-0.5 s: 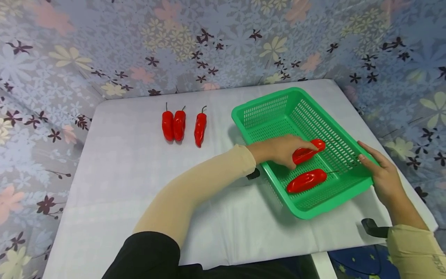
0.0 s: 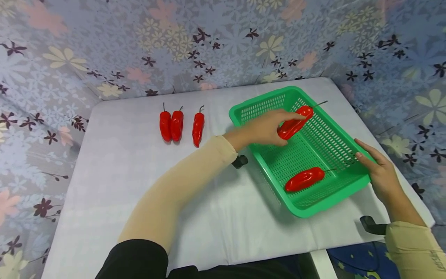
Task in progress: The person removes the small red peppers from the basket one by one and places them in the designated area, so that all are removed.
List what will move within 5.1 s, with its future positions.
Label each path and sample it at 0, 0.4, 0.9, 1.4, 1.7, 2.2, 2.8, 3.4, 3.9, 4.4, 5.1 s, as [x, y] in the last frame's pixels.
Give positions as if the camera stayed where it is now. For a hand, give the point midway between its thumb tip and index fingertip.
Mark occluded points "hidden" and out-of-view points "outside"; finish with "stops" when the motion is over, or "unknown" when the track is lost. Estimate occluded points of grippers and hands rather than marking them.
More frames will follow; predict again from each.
red pepper: [295, 124] [262, 104] [207, 87] [158, 93] [141, 101] [145, 125] [146, 129] stops
left hand: [300, 130] [269, 111] [217, 94] [171, 98] [154, 105] [156, 125] [155, 126] [169, 110] [204, 106] [240, 112] [291, 136]

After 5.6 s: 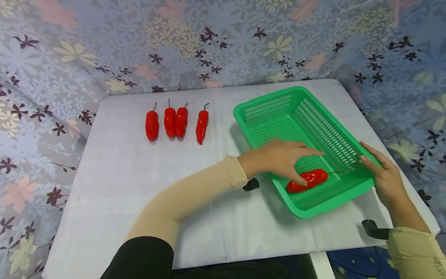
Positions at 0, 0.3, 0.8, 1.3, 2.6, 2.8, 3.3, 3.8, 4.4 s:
red pepper: [308, 181] [308, 181] [309, 182] [310, 182] [301, 132] [288, 117] [235, 94] [181, 97] [131, 126]
left hand: [321, 169] [322, 180] [315, 191] [314, 192] [308, 142] [296, 128] [245, 99] [192, 99] [143, 124]

